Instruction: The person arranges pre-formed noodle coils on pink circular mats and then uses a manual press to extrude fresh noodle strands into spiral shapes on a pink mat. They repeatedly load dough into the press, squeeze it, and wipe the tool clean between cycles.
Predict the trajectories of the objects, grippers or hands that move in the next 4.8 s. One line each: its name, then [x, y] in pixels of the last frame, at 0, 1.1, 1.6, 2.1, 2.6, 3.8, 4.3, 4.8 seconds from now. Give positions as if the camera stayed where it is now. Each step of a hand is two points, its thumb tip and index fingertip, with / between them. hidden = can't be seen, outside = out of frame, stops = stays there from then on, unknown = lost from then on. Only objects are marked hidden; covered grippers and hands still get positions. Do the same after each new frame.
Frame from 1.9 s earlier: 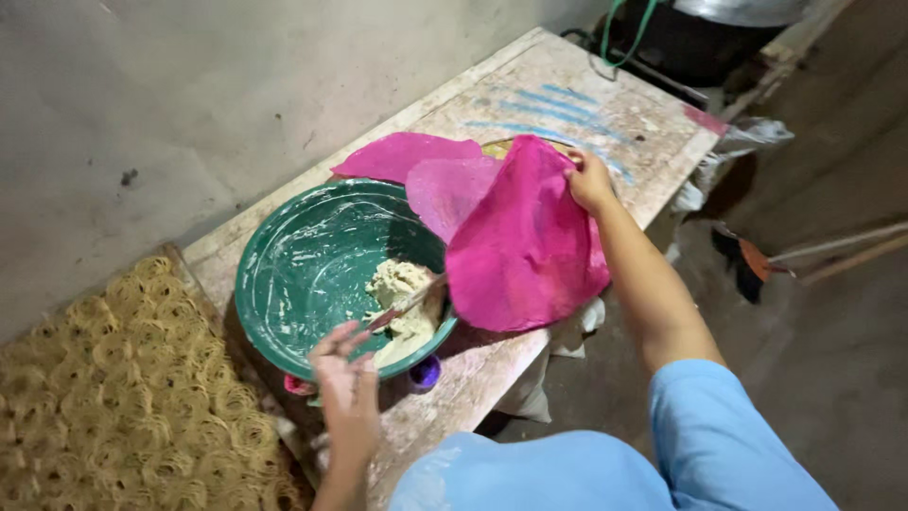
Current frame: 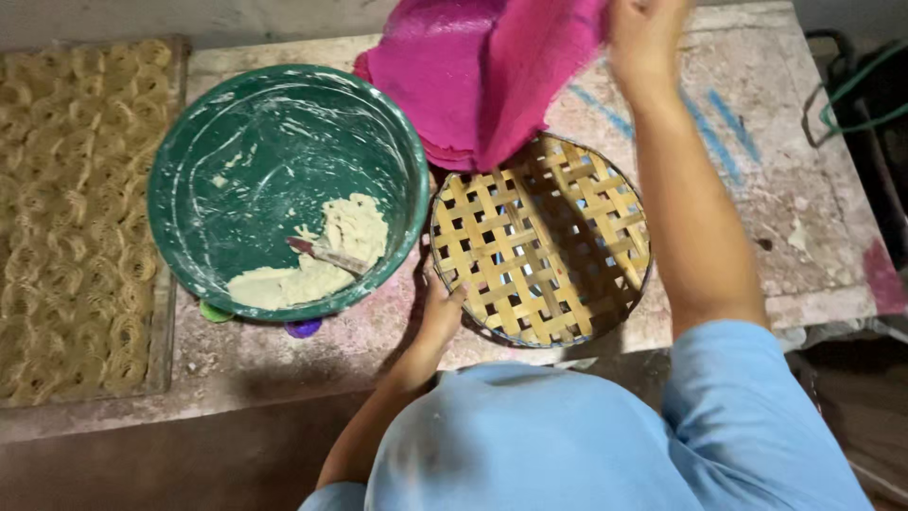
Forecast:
round pink mat: [532, 64] [603, 278] [592, 268] [592, 268] [592, 268] [683, 165] [575, 239] [589, 258]
round woven bamboo tray: [539, 241] [591, 276] stops
wooden noodle press half with green-tipped barrel: hidden hidden hidden [547, 75] [565, 280] [842, 277] [821, 290] [701, 270]
wooden noodle press plunger: hidden hidden hidden [590, 82] [596, 261] outside [900, 297] [754, 264]
left hand: [468, 283]/[447, 256] [505, 285]/[491, 264] [379, 348]/[380, 327] [449, 304]/[434, 274] [454, 172]/[505, 189] [671, 211]/[698, 207] [601, 346]/[624, 337] [629, 337]/[628, 282]
right hand: outside/[622, 4] [585, 223]/[579, 213] [413, 170]/[423, 164] [600, 105]/[576, 109] [638, 299]/[621, 323] outside/[849, 323] [886, 375]/[819, 333] [771, 329]/[707, 329]

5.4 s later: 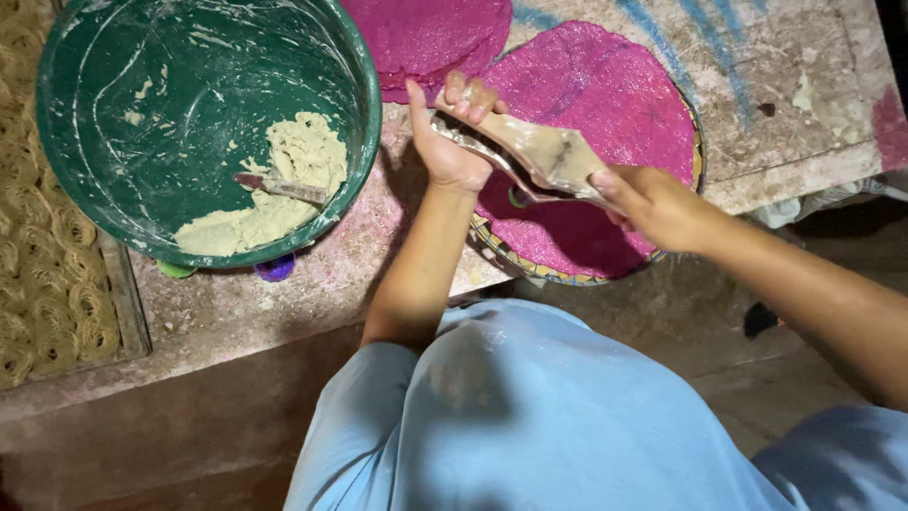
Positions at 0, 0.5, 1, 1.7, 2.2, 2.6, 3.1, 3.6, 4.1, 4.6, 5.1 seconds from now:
wooden noodle press half with green-tipped barrel: [536, 182] [534, 172] [541, 164] [557, 126] [329, 390] outside [70, 197] [102, 224] [98, 225] [90, 224] [77, 218]
wooden noodle press plunger: [556, 156] [555, 146] [567, 134] [600, 107] [388, 388] [236, 251] [66, 84] [108, 121] [104, 125] [81, 121] [61, 119]
flat wooden spatula: [281, 187] [281, 187] [281, 187] [281, 187] [281, 187] [281, 187] [244, 183] [222, 77] [167, 86] [198, 116] [228, 145]
left hand: [407, 80]/[449, 104] [404, 70]/[445, 96] [419, 69]/[459, 86] [479, 200]/[484, 155] [374, 371]/[400, 344] [93, 307]/[117, 293] [128, 196]/[132, 194] [137, 184]/[97, 163] [141, 186]/[82, 152] [130, 189]/[115, 184] [110, 178]/[82, 164]
right hand: [599, 177]/[614, 216] [594, 166]/[596, 182] [608, 156]/[610, 163] [622, 157]/[613, 152] [419, 383]/[403, 302] [271, 198]/[293, 183] [287, 194]/[291, 166] [295, 116]/[265, 77] [212, 170]/[199, 134] [250, 123]/[249, 88] [319, 159]/[325, 150]

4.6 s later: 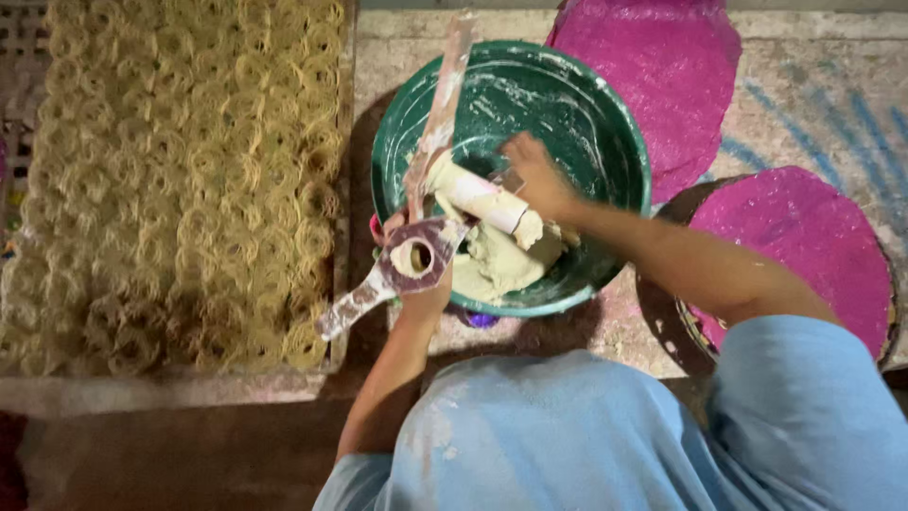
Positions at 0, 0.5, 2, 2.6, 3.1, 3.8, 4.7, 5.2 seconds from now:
wooden noodle press half with green-tipped barrel: [414, 257] [401, 249] [508, 231] [481, 216] [458, 197] [465, 166] [491, 214] [486, 210]
wooden noodle press plunger: [447, 173] [429, 167] [584, 197] [558, 178] [521, 122] [503, 92] [572, 182] [545, 165]
flat wooden spatula: [547, 193] [559, 219] [635, 237] [586, 239] [540, 186] [539, 232] [558, 239] [546, 229]
lump of pale dough: [508, 255] [510, 246] [547, 291] [547, 291] [547, 291] [527, 263] [530, 273] [530, 273]
left hand: [455, 235]/[452, 229] [442, 222]/[425, 206] [529, 251]/[534, 198] [504, 241]/[503, 212] [484, 199]/[475, 154] [483, 176]/[442, 101] [498, 248]/[508, 201] [496, 226]/[489, 185]
right hand: [504, 188]/[506, 158] [571, 235]/[567, 226] [667, 238]/[645, 220] [681, 218]/[637, 209] [611, 219]/[599, 187] [572, 252]/[559, 228] [630, 233]/[614, 216] [613, 249]/[588, 235]

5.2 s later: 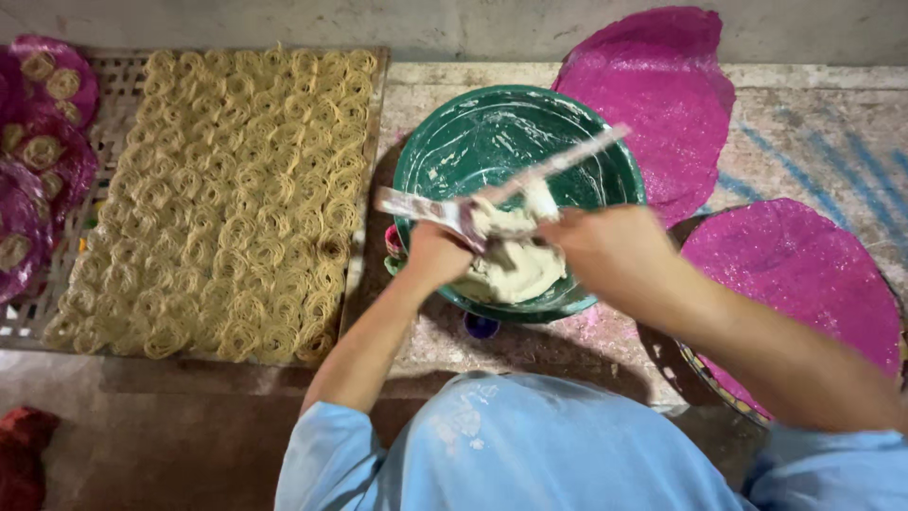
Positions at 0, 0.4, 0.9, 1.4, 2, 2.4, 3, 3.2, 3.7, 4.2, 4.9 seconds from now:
round pink mat: [787, 298] [787, 298] [787, 298] [787, 298] [787, 298] [787, 298] [745, 303] [775, 318] [809, 309] stops
round woven bamboo tray: [787, 315] [787, 315] [787, 315] [787, 315] [787, 315] [787, 315] [745, 314] [782, 324] [809, 317] stops
wooden noodle press half with green-tipped barrel: [475, 220] [460, 189] [444, 164] [673, 314] [796, 371] [768, 347] [812, 330] [768, 317] [629, 251] [532, 225] [824, 346]
wooden noodle press plunger: [528, 182] [499, 126] [470, 107] [813, 254] outside [842, 357] outside [874, 341] [704, 230] [578, 179] outside
flat wooden spatula: [522, 231] [516, 245] [517, 245] [533, 251] stops
left hand: [484, 234]/[479, 198] [481, 196]/[449, 137] [453, 174]/[434, 149] [671, 345]/[689, 322] [804, 410]/[799, 372] [804, 398]/[806, 375] [647, 293]/[651, 255] [676, 319]/[667, 277] [656, 281]/[648, 240] [562, 244]/[545, 207] [783, 241]/[838, 205]
right hand: [576, 246]/[554, 234] [546, 267]/[536, 234] [558, 278]/[543, 247] [875, 248]/[790, 218] [900, 443]/outside outside outside/[873, 389] [891, 423]/[847, 391] [746, 246]/[693, 266] [584, 223]/[567, 220] outside/[855, 408]

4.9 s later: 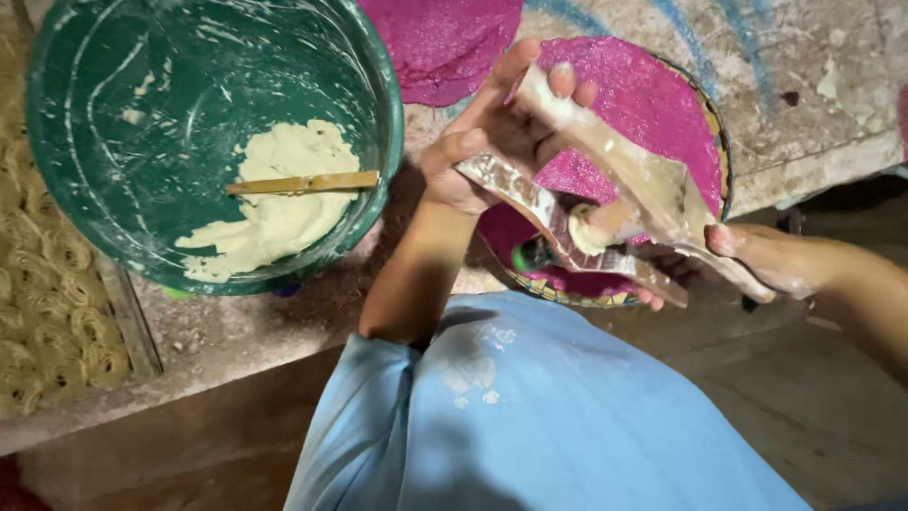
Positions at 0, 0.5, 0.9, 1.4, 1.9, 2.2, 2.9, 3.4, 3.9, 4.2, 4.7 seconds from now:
wooden noodle press half with green-tipped barrel: [575, 234] [535, 199] [527, 181] [545, 166] [571, 146] [564, 171] [531, 112] [543, 96] [564, 77] [584, 105] [580, 70]
wooden noodle press plunger: [660, 196] [586, 172] [584, 162] [598, 139] [634, 122] [621, 130] [569, 83] [584, 69] [613, 52] [629, 66] [619, 37]
left hand: [470, 136]/[526, 60] [438, 98]/[460, 80] [432, 67]/[457, 69] [436, 56]/[473, 93] [489, 201]/[484, 146] [430, 48]/[503, 11] outside outside [487, 117]/[491, 70] outside outside
right hand: [715, 229]/[648, 262] [641, 212]/[616, 251] [632, 203]/[619, 247] [649, 183]/[628, 226] [684, 170]/[633, 208] [672, 149]/[626, 204] [618, 112]/[612, 166] [632, 99]/[628, 144] [655, 87]/[636, 136] [671, 89]/[641, 155] [661, 58]/[660, 114]

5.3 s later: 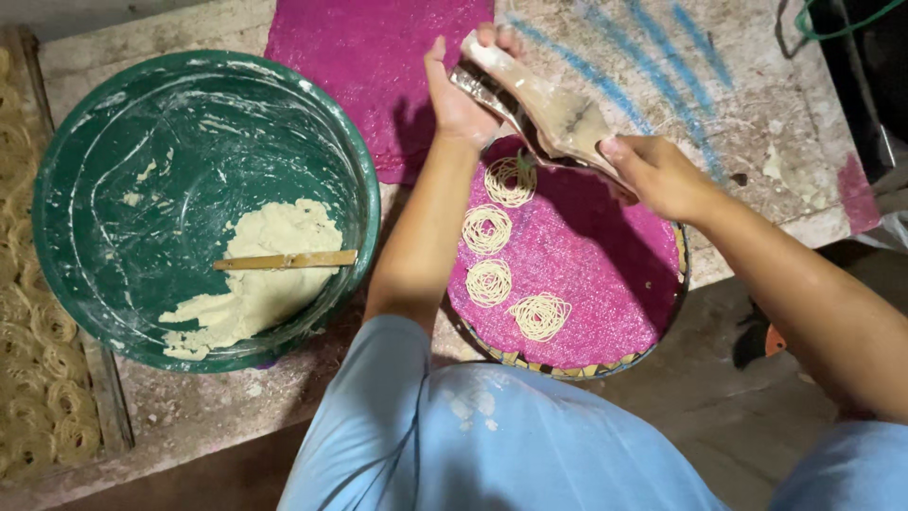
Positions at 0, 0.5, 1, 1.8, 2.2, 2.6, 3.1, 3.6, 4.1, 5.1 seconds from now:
wooden noodle press half with green-tipped barrel: [536, 139] [566, 109] [623, 188] [485, 231] [482, 221] [501, 199] [519, 182] [551, 258] [556, 251] [625, 212]
wooden noodle press plunger: [567, 121] [601, 106] [684, 188] [509, 213] [505, 199] [526, 178] [546, 167] [574, 239] [578, 233] [657, 194]
left hand: [442, 47]/[478, 59] [485, 121]/[487, 114] [464, 268]/[450, 240] [367, 143]/[415, 169] [368, 129]/[414, 153] [401, 119]/[445, 129] [454, 204]/[457, 176] [472, 153]/[492, 181] [481, 145]/[493, 175] [557, 235]/[542, 191]
right hand: [610, 141]/[616, 183] [637, 143]/[623, 177] [718, 223]/[651, 249] [551, 228]/[558, 258] [550, 215]/[560, 243] [568, 199]/[572, 224] [582, 193]/[577, 221] [620, 258]/[624, 280] [624, 254]/[624, 272] [681, 237]/[679, 242]

